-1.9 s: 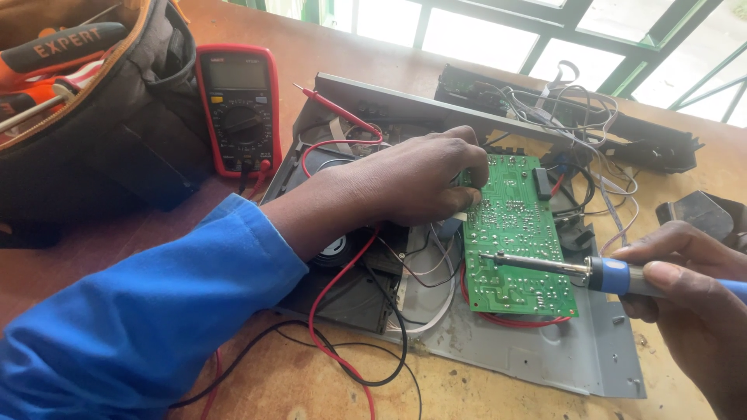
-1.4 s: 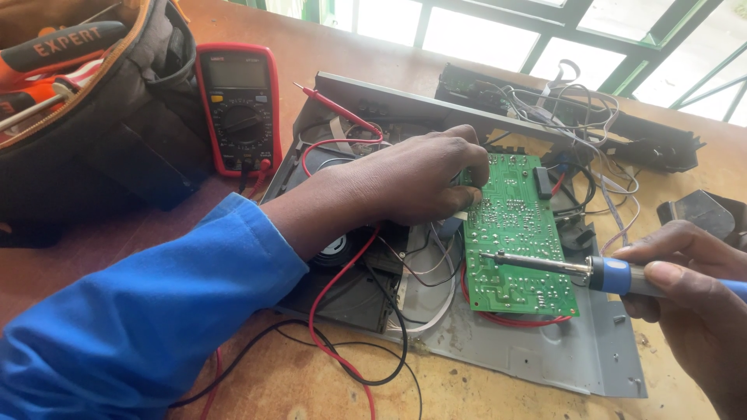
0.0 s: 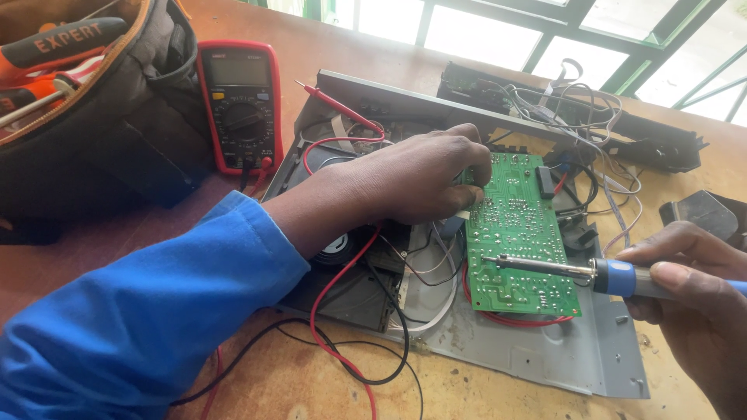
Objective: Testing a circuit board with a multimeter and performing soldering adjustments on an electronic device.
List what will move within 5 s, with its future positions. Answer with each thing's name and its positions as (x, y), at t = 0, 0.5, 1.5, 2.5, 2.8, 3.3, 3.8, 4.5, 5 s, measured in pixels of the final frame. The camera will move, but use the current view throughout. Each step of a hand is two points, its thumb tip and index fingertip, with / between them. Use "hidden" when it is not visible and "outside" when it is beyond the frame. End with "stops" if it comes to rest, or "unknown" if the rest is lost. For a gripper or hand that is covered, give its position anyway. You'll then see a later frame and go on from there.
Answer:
blue and grey soldering iron: (615, 278) (615, 277) (620, 282) (618, 281) (618, 280) (609, 269) (628, 223) (600, 244) (600, 245)
right hand: (661, 274)/(629, 270) (659, 273)/(629, 269) (665, 277)/(634, 273) (660, 277)/(630, 274) (660, 276)/(630, 273) (656, 266)/(622, 263) (673, 215)/(634, 218) (644, 236)/(610, 234) (644, 236)/(610, 236)

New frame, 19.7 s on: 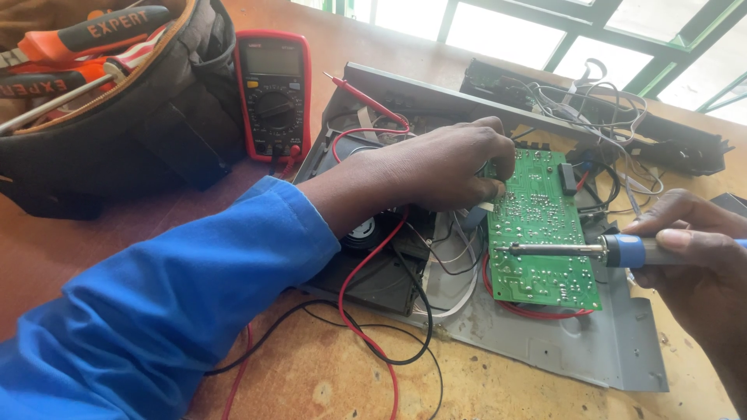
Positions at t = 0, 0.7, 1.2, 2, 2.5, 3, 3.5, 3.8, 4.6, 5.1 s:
right hand: (669, 238)/(633, 239) (669, 239)/(635, 240) (667, 244)/(640, 240) (668, 243)/(641, 241) (669, 244)/(640, 240) (670, 244)/(640, 241) (669, 244)/(642, 241) (680, 240)/(650, 240) (669, 242)/(640, 245) (671, 245)/(644, 244)

